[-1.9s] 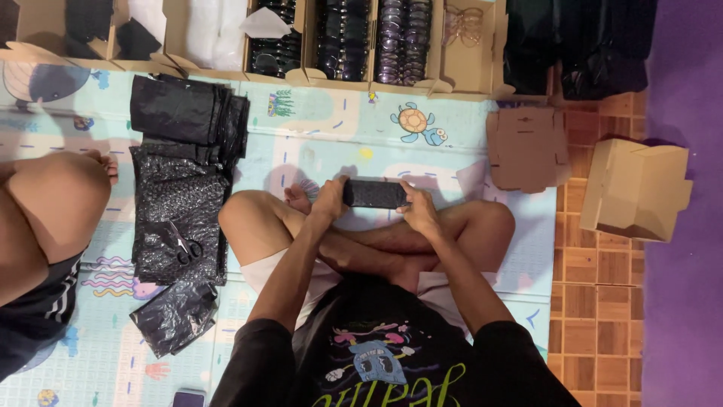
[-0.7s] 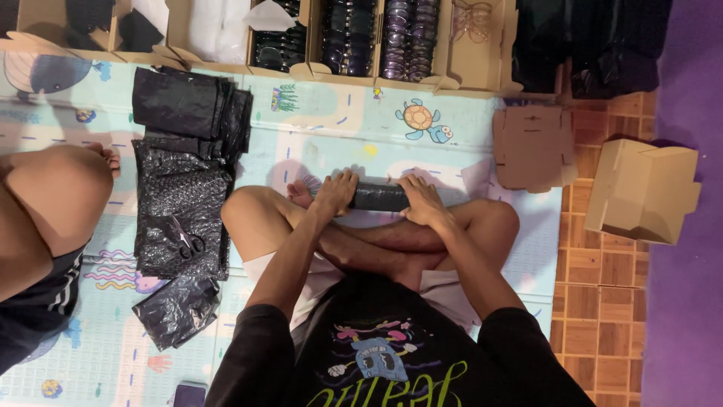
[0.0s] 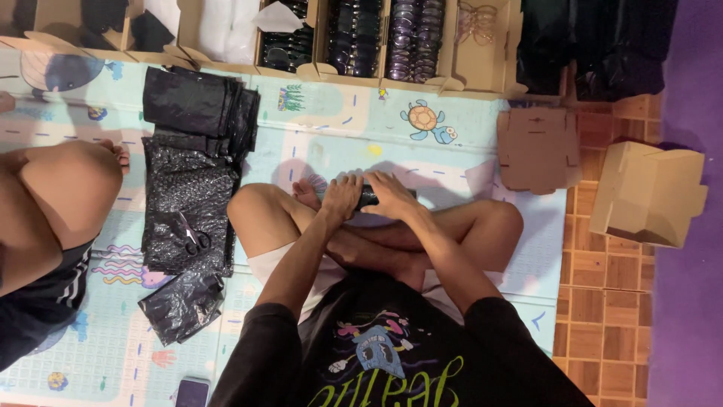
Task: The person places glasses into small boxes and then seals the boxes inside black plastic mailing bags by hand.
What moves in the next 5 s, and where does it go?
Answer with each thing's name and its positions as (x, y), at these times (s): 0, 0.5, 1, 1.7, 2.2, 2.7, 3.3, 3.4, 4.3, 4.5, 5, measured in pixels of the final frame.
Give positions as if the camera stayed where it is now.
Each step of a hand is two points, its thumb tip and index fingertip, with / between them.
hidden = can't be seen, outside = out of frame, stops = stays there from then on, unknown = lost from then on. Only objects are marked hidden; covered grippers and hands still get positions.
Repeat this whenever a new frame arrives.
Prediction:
left hand: (350, 211)/(357, 183) (348, 206)/(355, 185) (346, 208)/(353, 187) (353, 212)/(351, 185) (355, 193)/(354, 185) (357, 187)/(357, 186) (379, 194)/(384, 181) (386, 199)/(389, 181) (372, 217)/(376, 186) stops
right hand: (361, 212)/(363, 177) (389, 208)/(390, 183) (397, 209)/(402, 188) (403, 198)/(405, 190) (402, 200)/(413, 166) (371, 217)/(368, 186) (380, 217)/(387, 194) (391, 212)/(391, 195) (392, 209)/(397, 188) (394, 208)/(397, 189) (396, 201)/(400, 193)

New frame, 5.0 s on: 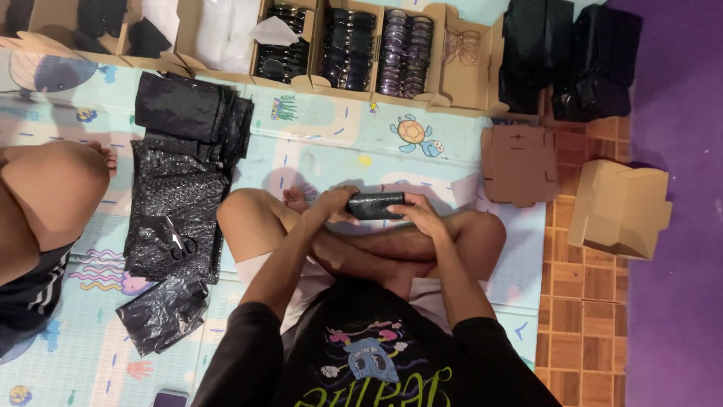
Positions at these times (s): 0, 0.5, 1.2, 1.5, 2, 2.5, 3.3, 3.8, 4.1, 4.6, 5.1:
small box wrapped in black bubble wrap: (376, 206) (388, 183) (385, 219) (376, 208) (375, 204) (393, 201) (423, 204) (419, 196) (398, 191) stops
black plastic mailing bag: (180, 107) (180, 107) (180, 107) (180, 107) (174, 108) (280, 135) (361, 184) (343, 177) (333, 162) (327, 160) (326, 160)
left hand: (360, 224)/(360, 194) (295, 150)/(293, 146) (234, 139)/(213, 125) (225, 138)/(196, 117) (164, 115)/(129, 110) (272, 116)/(259, 107) (343, 186)/(329, 170) (317, 156)/(323, 151) (325, 128)/(331, 126) (358, 190)/(350, 169) (352, 185)/(352, 174)
right hand: (381, 208)/(385, 200) (405, 189)/(406, 186) (410, 228)/(407, 220) (396, 219)/(395, 210) (394, 217)/(390, 208) (416, 222)/(414, 212) (434, 224)/(432, 212) (427, 218)/(426, 211) (406, 207)/(410, 208) (406, 200)/(410, 206) (402, 200)/(410, 204)

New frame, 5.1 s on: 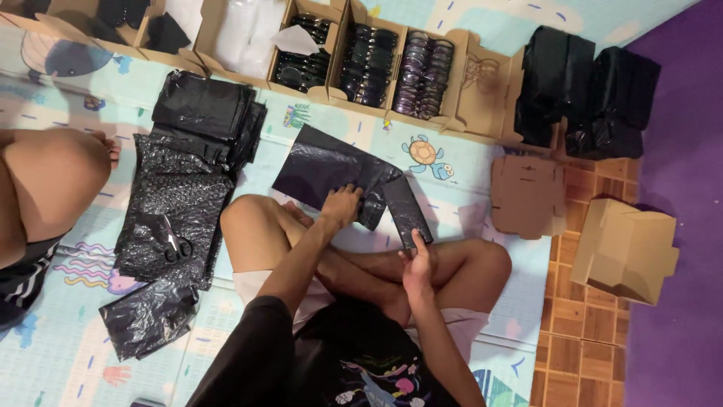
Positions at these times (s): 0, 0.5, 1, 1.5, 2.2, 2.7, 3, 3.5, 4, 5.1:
small box wrapped in black bubble wrap: (407, 213) (389, 217) (404, 220) hidden hidden hidden hidden hidden hidden hidden
black plastic mailing bag: (336, 176) (336, 172) (378, 190) (398, 215) (398, 232) (400, 234) (400, 232) (396, 228) (384, 212) (383, 210)
left hand: (359, 204)/(360, 193) (353, 193)/(352, 188) (394, 217)/(394, 211) (431, 288)/(422, 283) (377, 225)/(361, 205) (377, 213)/(367, 193) (382, 211)/(367, 204) (379, 200)/(365, 198) (383, 187)/(365, 182) (383, 203)/(384, 175)
right hand: (411, 226)/(419, 230) (399, 229)/(409, 230) (404, 216)/(412, 214) (425, 243)/(431, 232) (452, 234)/(453, 229) (452, 240)/(456, 235) (447, 240)/(451, 235) (439, 228)/(440, 224) (421, 219)/(418, 215) (400, 214)/(404, 208)

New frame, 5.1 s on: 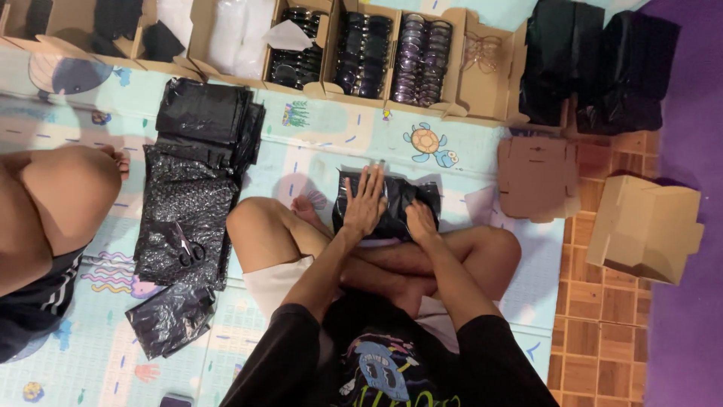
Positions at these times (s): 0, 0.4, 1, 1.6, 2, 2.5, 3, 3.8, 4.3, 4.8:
left hand: (385, 199)/(383, 170) (390, 214)/(408, 195) (345, 188)/(337, 184) (343, 187)/(346, 179) (344, 195)/(345, 180) (342, 194)/(333, 174) (386, 205)/(380, 174) (386, 207)/(395, 183) stops
right hand: (405, 206)/(410, 200) (406, 209)/(405, 212) (407, 208)/(406, 212) (414, 211)/(414, 209) (409, 208)/(411, 205) (410, 208)/(410, 207) (411, 204)/(406, 201) (417, 206)/(417, 199) (417, 196)/(421, 198) (416, 226)/(423, 220)

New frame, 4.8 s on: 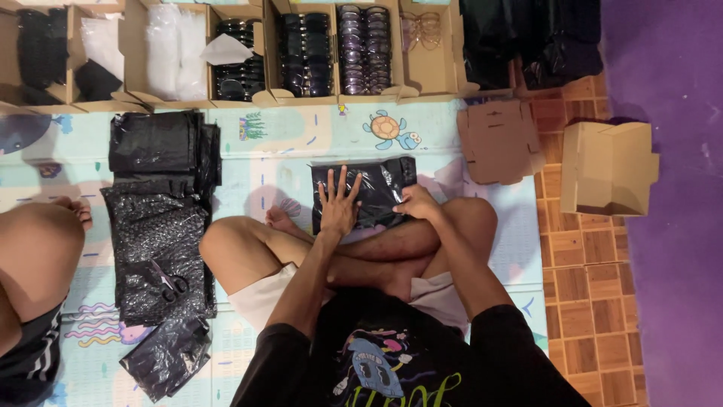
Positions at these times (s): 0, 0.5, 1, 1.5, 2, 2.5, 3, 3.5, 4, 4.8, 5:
left hand: (359, 202)/(361, 174) (360, 206)/(361, 176) (362, 209)/(361, 178) (322, 187)/(320, 176) (320, 182)/(316, 175) (320, 184)/(314, 183) (324, 214)/(313, 203) (321, 181)/(312, 164) (334, 187)/(325, 154) (331, 197)/(329, 162) (328, 197)/(328, 168)
right hand: (394, 211)/(400, 204) (404, 176)/(405, 168) (364, 193)/(351, 163) (367, 192)/(356, 166) (364, 187)/(357, 159) (367, 188)/(358, 160) (367, 186)/(357, 159) (367, 187)/(358, 161) (367, 187)/(356, 154) (363, 192)/(362, 162) (365, 196)/(364, 165)

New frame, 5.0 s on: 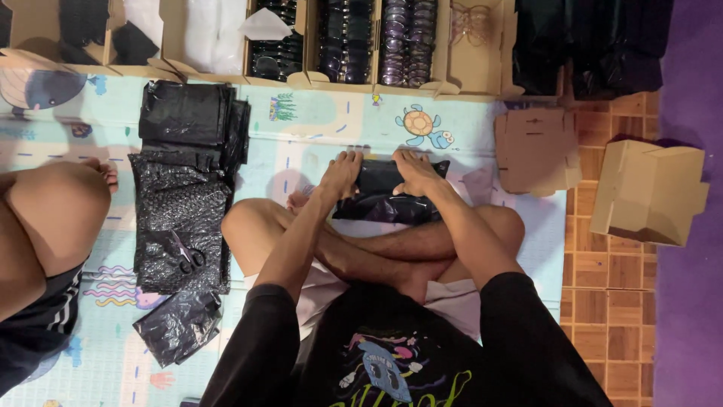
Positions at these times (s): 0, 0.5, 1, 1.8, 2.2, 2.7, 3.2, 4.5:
left hand: (354, 191)/(358, 162) (357, 198)/(363, 167) (355, 183)/(365, 171) (363, 193)/(366, 171) (342, 205)/(329, 194) (331, 201)/(322, 189) (328, 201)/(325, 193) (364, 175)/(363, 170)
right hand: (393, 195)/(395, 163) (394, 197)/(396, 171) (391, 198)/(398, 178) (365, 193)/(370, 172) (364, 193)/(374, 177) (364, 193)/(373, 177) (364, 193)/(373, 177) (386, 185)/(379, 173)

